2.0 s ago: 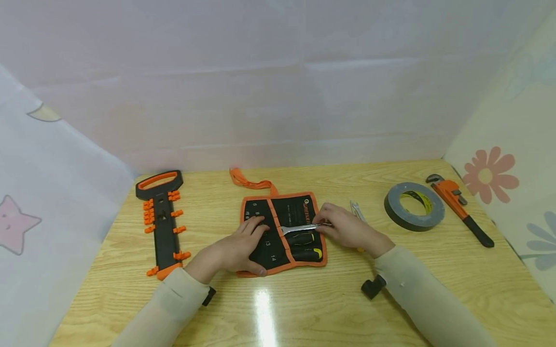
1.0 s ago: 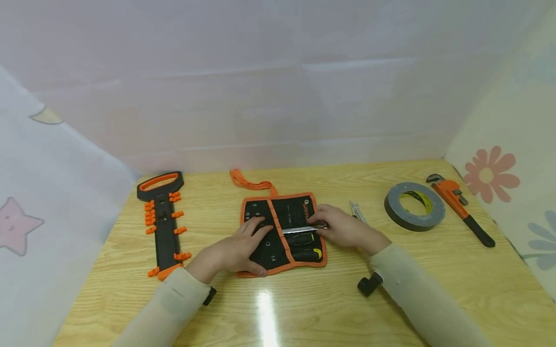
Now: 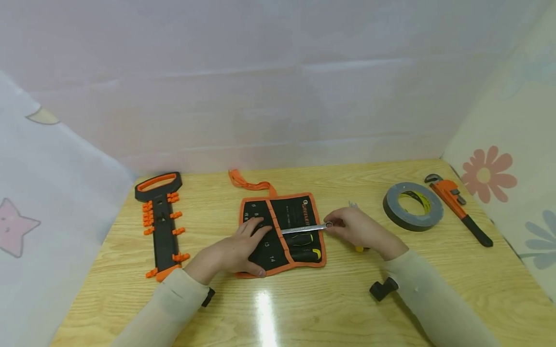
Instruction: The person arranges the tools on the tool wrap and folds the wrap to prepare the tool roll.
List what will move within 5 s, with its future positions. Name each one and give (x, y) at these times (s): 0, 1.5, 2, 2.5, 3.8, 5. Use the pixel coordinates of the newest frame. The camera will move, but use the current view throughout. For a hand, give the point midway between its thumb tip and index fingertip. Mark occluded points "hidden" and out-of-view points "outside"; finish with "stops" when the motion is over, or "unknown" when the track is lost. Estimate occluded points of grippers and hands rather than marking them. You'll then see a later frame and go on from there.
larger silver combination wrench: (303, 229) (289, 230) stops
yellow-handled screwdriver: (358, 246) (358, 246) (358, 246) (358, 246) (355, 234) (337, 216)
right hand: (318, 228) (294, 228) (296, 226) (321, 222) (345, 234) (336, 219)

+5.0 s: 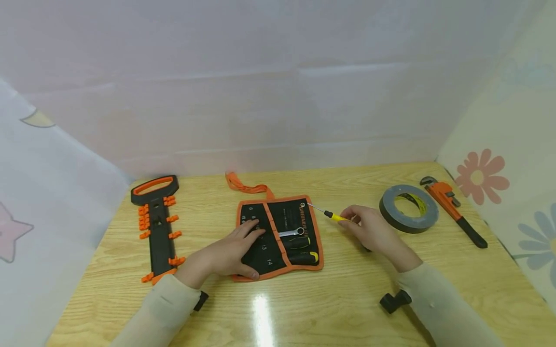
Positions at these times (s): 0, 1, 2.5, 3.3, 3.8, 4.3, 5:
yellow-handled screwdriver: (334, 217) (308, 220) (291, 221) (286, 222) stops
right hand: (333, 221) (307, 222) (289, 221) (284, 221) (279, 222) (280, 221) (312, 221)

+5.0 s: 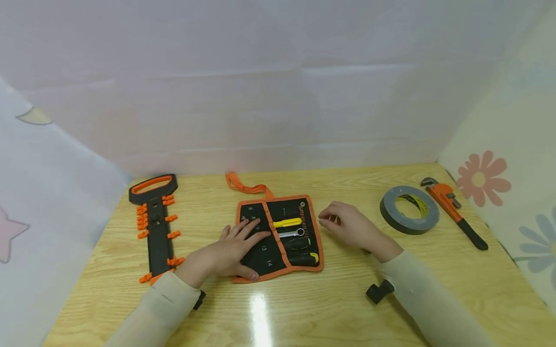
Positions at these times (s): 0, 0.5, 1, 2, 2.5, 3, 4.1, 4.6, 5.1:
small black screwdriver: hidden hidden (363, 238) (356, 230) (348, 224) (335, 217) (297, 212) (287, 215) (282, 215)
right hand: (312, 222) (334, 226) (353, 236) (354, 240) (345, 230) (333, 220) (292, 211) (282, 212) (277, 213)

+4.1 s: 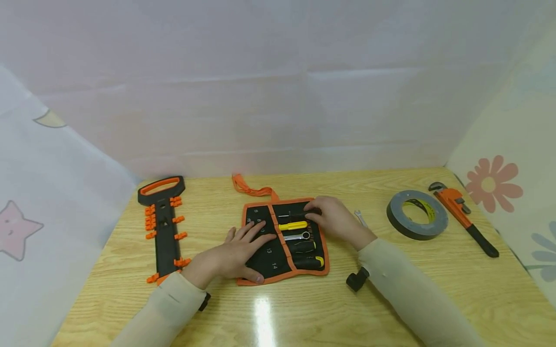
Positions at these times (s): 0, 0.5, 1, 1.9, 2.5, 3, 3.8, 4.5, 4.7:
small black screwdriver: (302, 215) (293, 217) (288, 218) stops
small silver combination wrench: (362, 220) (362, 220) (362, 220) (362, 220) (362, 220) (362, 220) (362, 220) (370, 229) (369, 229)
right hand: (298, 214) (288, 215) (283, 216) (277, 217) (277, 216) (299, 212) (349, 226) (366, 241) (366, 241)

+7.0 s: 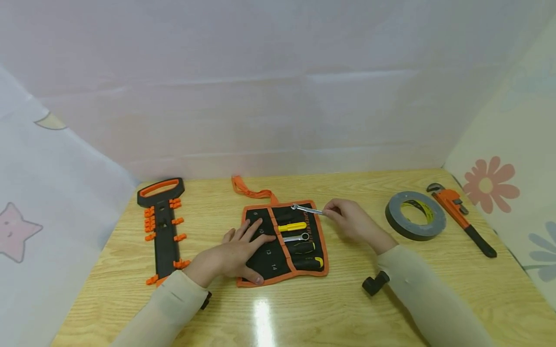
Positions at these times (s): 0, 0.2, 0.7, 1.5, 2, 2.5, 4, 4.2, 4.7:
small silver combination wrench: (310, 210) (305, 210) (294, 211) (292, 211) (287, 210) (289, 208) (278, 211) stops
right hand: (316, 213) (310, 212) (297, 212) (295, 211) (286, 210) (292, 208) (276, 210) (275, 211) (285, 208)

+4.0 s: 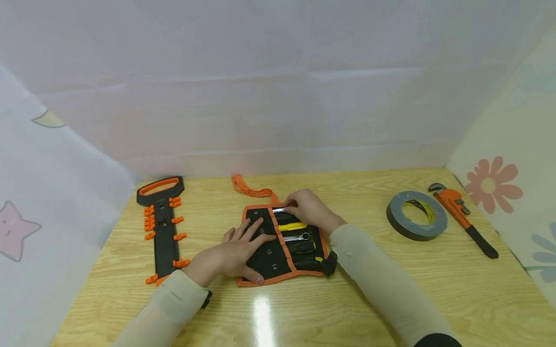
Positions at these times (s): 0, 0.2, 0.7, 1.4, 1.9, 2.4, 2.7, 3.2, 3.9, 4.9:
black and orange tool wrap: (282, 242) (282, 242) (282, 242) (282, 242) (283, 242) (283, 236) (283, 234) (283, 234) (281, 232) (281, 227)
right hand: (276, 210) (276, 211) (285, 207) (313, 245) (310, 267) (309, 262) (307, 253) (306, 241) (299, 237) (301, 229)

